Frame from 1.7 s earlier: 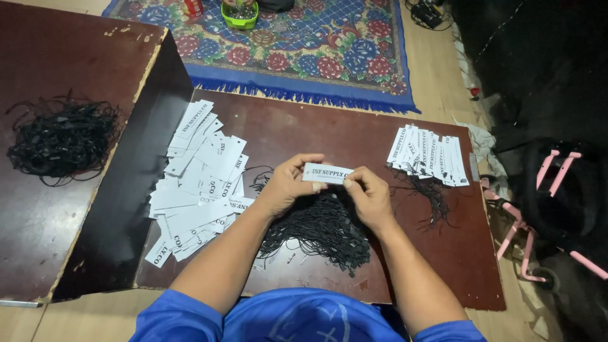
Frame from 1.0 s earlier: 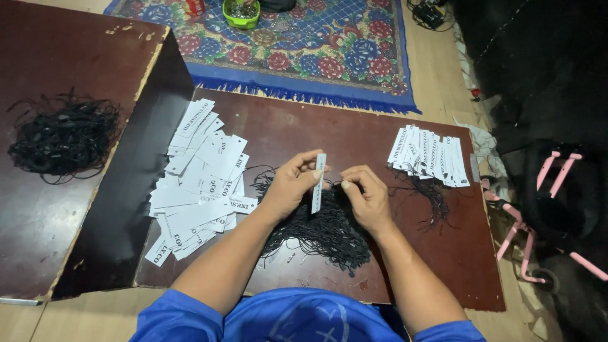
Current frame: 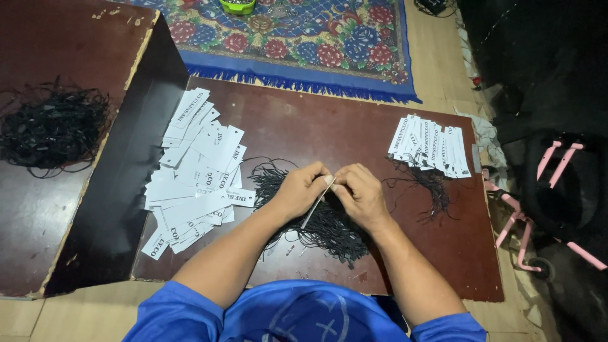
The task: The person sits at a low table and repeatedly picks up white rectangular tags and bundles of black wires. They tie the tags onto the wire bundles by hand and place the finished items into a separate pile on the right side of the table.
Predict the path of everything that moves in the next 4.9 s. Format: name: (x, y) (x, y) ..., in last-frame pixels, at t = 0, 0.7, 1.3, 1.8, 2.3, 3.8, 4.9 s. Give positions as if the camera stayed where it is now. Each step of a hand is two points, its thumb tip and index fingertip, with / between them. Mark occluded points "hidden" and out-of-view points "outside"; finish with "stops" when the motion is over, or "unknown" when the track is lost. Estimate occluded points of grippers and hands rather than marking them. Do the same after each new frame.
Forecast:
white printed tag: (317, 202) (360, 140) (385, 131) (412, 134) (455, 141) (455, 152) (455, 152)
black tag string: hidden (327, 164) (334, 163) (376, 163) (403, 177) (419, 182) hidden
black tag string: hidden hidden hidden hidden hidden (313, 172) (327, 164)
left hand: (329, 178)/(330, 182) (298, 158)/(299, 163) (285, 160)/(281, 164) (310, 174)/(312, 163) (357, 298)/(329, 300) (278, 166)/(276, 166) (298, 161)/(299, 161)
right hand: (332, 182)/(336, 186) (363, 161)/(364, 160) (384, 157)/(388, 155) (413, 160)/(420, 150) (451, 167)/(453, 155) (342, 180)/(339, 176) (359, 168)/(361, 167)

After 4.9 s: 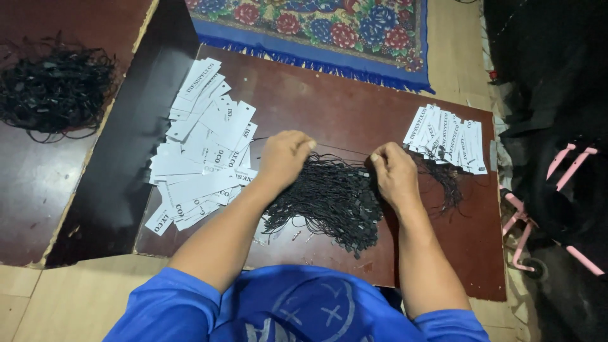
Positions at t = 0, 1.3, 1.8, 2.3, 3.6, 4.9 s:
white printed tag: hidden hidden (240, 110) (251, 109) (265, 118) (330, 178)
black tag string: (341, 149) (320, 156) (322, 155) (322, 157) (327, 158) (346, 163)
left hand: (311, 144)/(312, 145) (288, 134)/(280, 120) (238, 121)/(231, 119) (247, 108)/(261, 124) (261, 115)/(271, 102) (335, 175)/(344, 158)
right hand: (373, 156)/(375, 156) (346, 164)/(346, 165) (351, 160)/(351, 164) (351, 161)/(352, 163) (360, 157)/(360, 159) (348, 161)/(349, 165)

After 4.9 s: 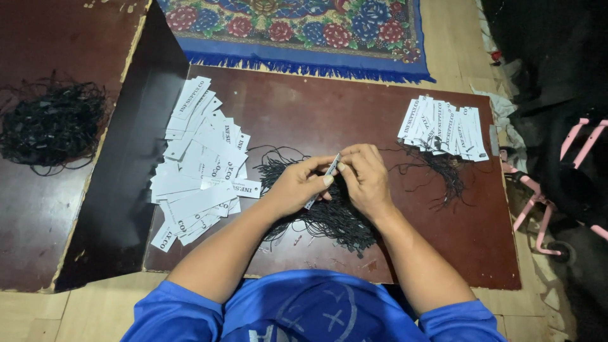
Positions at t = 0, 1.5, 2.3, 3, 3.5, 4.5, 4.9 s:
white printed tag: (323, 181) (414, 108) (472, 129) (472, 134) stops
black tag string: (338, 163) (335, 151) (401, 161) hidden hidden hidden hidden
left hand: (329, 177)/(337, 159) (271, 136)/(268, 138) (291, 147)/(293, 148) (290, 148)/(290, 146) (290, 148)/(291, 149) (300, 154)/(300, 154) (302, 155)/(302, 154)
right hand: (339, 162)/(341, 166) (400, 135)/(398, 137) (442, 142)/(447, 145) (377, 166)/(375, 162) (371, 164)/(372, 161) (369, 166)/(366, 159) (374, 162)/(368, 155)

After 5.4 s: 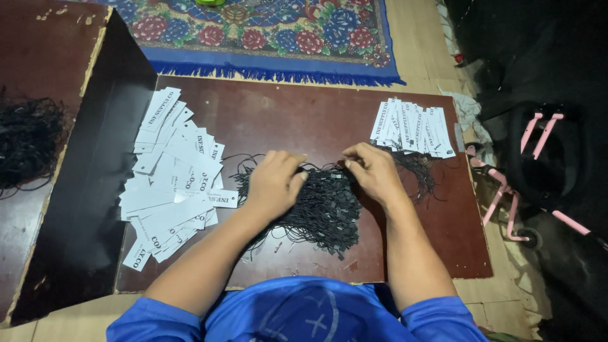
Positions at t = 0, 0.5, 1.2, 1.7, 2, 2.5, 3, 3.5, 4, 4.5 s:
black tag string: hidden (344, 158) (309, 153) (310, 162) (315, 161) (319, 160) (313, 164) stops
left hand: (304, 173)/(305, 161) (337, 166)/(331, 168) (268, 153)/(266, 152) (293, 165)/(296, 161) (303, 176)/(308, 160) (305, 177)/(311, 162) (307, 178)/(311, 168) (310, 169)/(310, 160) (301, 164)/(307, 157) (189, 162)/(198, 150)
right hand: (349, 164)/(344, 156) (359, 156)/(354, 150) (353, 156)/(349, 150) (327, 165)/(325, 161) (305, 181)/(302, 177) (308, 181)/(307, 180) (315, 173)/(316, 174) (332, 163)/(334, 164) (316, 165)/(316, 171) (314, 165)/(315, 168)

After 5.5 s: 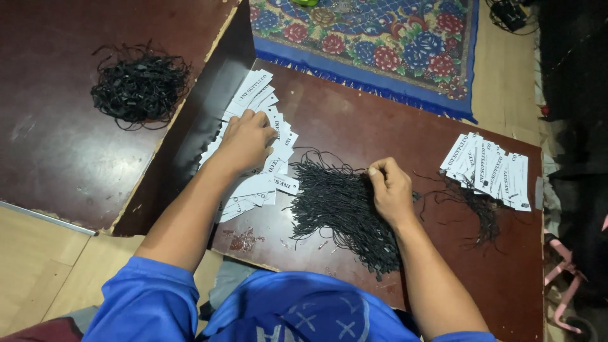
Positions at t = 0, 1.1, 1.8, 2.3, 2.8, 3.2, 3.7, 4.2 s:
white printed tag: hidden hidden (272, 121) (271, 124) (275, 118) (280, 128) (270, 121) (329, 156)
left hand: (265, 149)/(270, 144) (269, 143)/(271, 134) (261, 129)/(273, 119) (259, 132)/(267, 124) (259, 134)/(260, 126) (260, 137)/(260, 138) (265, 125)/(260, 122) (337, 135)/(339, 136)

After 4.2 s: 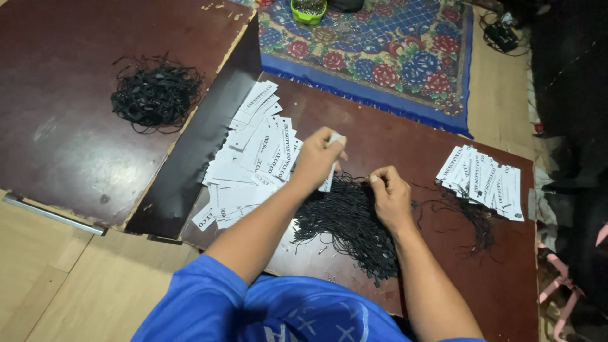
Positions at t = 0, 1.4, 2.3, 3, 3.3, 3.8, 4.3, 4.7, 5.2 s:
white printed tag: (332, 162) (358, 195) (358, 206) (368, 169) (390, 160) (406, 150) (422, 145) (434, 149) (474, 158)
black tag string: (369, 178) (376, 178) (371, 184) (364, 176) (361, 157) (359, 170) (375, 181) (398, 187) (431, 196)
left hand: (339, 143)/(342, 144) (370, 180)/(374, 175) (364, 181)/(365, 186) (345, 163)/(349, 164) (325, 144)/(324, 142) (324, 144)/(323, 144) (350, 180)/(346, 181) (363, 210)/(363, 208) (361, 195)/(368, 191)
right hand: (375, 176)/(373, 179) (379, 177)/(376, 182) (372, 185)/(373, 185) (386, 180)/(385, 178) (397, 174)/(396, 172) (408, 173)/(408, 171) (417, 172)/(419, 170) (427, 176)/(431, 175) (475, 191)/(476, 183)

